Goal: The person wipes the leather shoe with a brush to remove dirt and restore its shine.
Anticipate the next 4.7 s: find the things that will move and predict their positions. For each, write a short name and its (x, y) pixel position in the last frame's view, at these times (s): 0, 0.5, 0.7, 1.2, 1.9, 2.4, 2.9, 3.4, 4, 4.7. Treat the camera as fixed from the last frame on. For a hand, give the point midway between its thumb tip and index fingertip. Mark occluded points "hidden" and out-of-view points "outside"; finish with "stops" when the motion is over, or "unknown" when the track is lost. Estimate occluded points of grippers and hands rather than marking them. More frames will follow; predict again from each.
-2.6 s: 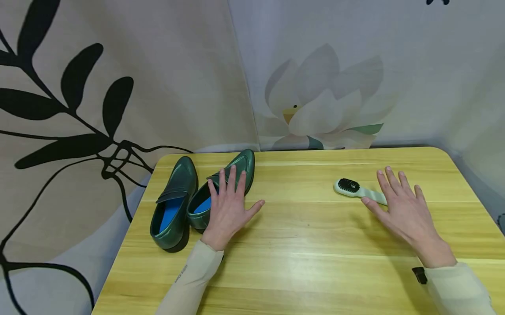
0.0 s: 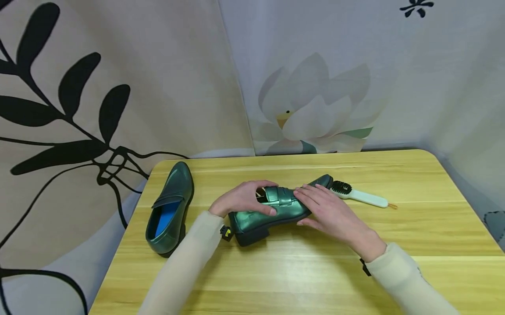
green leather loafer: (281, 207) (281, 203) (281, 203) (278, 202) (279, 202) (295, 200) (316, 200) (315, 200) (314, 195) (316, 196)
pale green shoe brush: (357, 195) (357, 195) (357, 195) (357, 195) (354, 195) (378, 186) (397, 176) (364, 187) (306, 211) (305, 201)
left hand: (273, 199) (269, 196) (263, 192) (249, 197) (250, 196) (266, 193) (288, 193) (283, 191) (281, 191) (278, 193)
right hand: (291, 208) (288, 203) (287, 201) (314, 186) (351, 197) (375, 190) (389, 186) (355, 191) (300, 214) (299, 206)

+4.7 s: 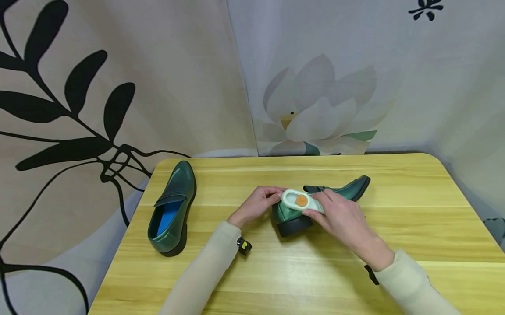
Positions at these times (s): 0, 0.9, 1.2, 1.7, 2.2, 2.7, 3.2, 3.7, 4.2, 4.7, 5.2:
green leather loafer: (319, 198) (320, 199) (316, 205) (317, 204) (317, 204) (317, 204) (310, 207) stops
pale green shoe brush: (309, 204) (318, 215) (344, 206) (350, 206) (351, 204) (350, 204) (355, 203) (373, 198) (377, 193) (381, 189) (381, 188)
left hand: (281, 195) (291, 195) (292, 197) (292, 194) (292, 194) (292, 199) (282, 196) (279, 191) stops
right hand: (302, 208) (311, 216) (334, 209) (340, 208) (341, 207) (341, 206) (344, 205) (362, 201) (366, 194) (371, 189) (372, 187)

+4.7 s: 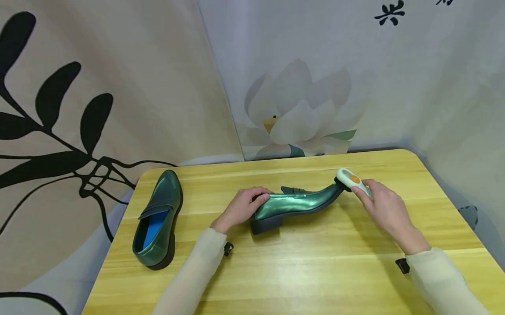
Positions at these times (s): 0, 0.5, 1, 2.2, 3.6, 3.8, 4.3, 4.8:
pale green shoe brush: (360, 185) (360, 184) (354, 189) (283, 217) (293, 217) (291, 217) (307, 213) (329, 209)
right hand: (353, 186) (353, 184) (349, 191) (276, 216) (285, 217) (285, 217) (299, 214) (323, 208)

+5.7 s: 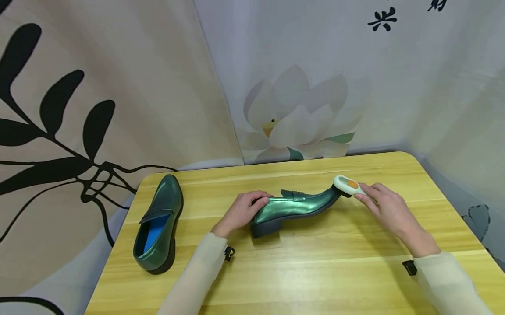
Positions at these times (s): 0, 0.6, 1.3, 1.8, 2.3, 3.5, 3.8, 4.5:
pale green shoe brush: (357, 189) (360, 186) (361, 185) (360, 183) (334, 194) (342, 189) (338, 192) (346, 188)
right hand: (352, 191) (355, 185) (356, 185) (354, 185) (330, 194) (336, 192) (334, 193) (342, 190)

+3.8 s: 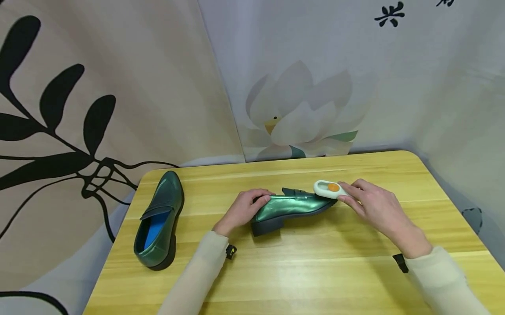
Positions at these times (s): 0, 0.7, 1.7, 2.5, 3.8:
pale green shoe brush: (340, 191) (348, 187) (360, 179) (357, 194) (331, 209)
right hand: (336, 192) (344, 189) (354, 180) (350, 196) (321, 209)

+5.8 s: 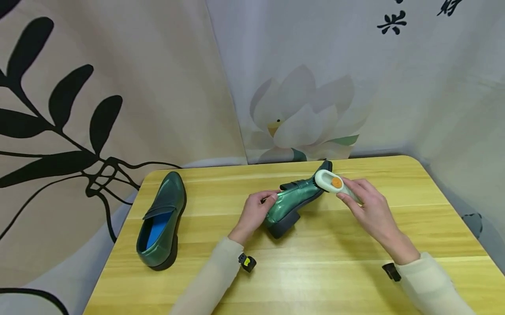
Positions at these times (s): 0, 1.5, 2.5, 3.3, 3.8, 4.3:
pale green shoe brush: (342, 187) (316, 193) (302, 206) (326, 195) (297, 218) (296, 219)
right hand: (335, 188) (309, 195) (297, 203) (318, 195) (290, 216) (290, 217)

